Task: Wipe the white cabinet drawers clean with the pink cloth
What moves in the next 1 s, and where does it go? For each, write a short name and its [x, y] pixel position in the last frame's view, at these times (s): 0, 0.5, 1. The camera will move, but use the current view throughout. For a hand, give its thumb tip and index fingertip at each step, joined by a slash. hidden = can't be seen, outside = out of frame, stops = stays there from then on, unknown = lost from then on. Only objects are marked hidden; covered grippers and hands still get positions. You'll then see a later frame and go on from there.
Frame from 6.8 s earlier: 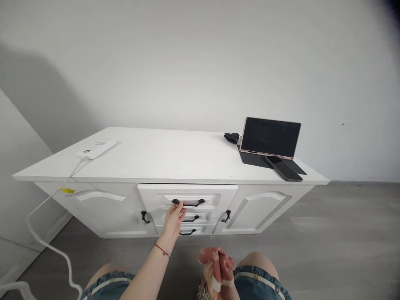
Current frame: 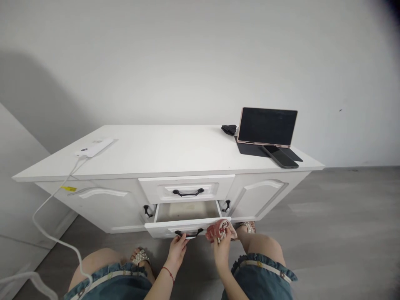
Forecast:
left hand: [188, 233]/[182, 239] [187, 234]/[182, 239] [159, 271]/[155, 270]

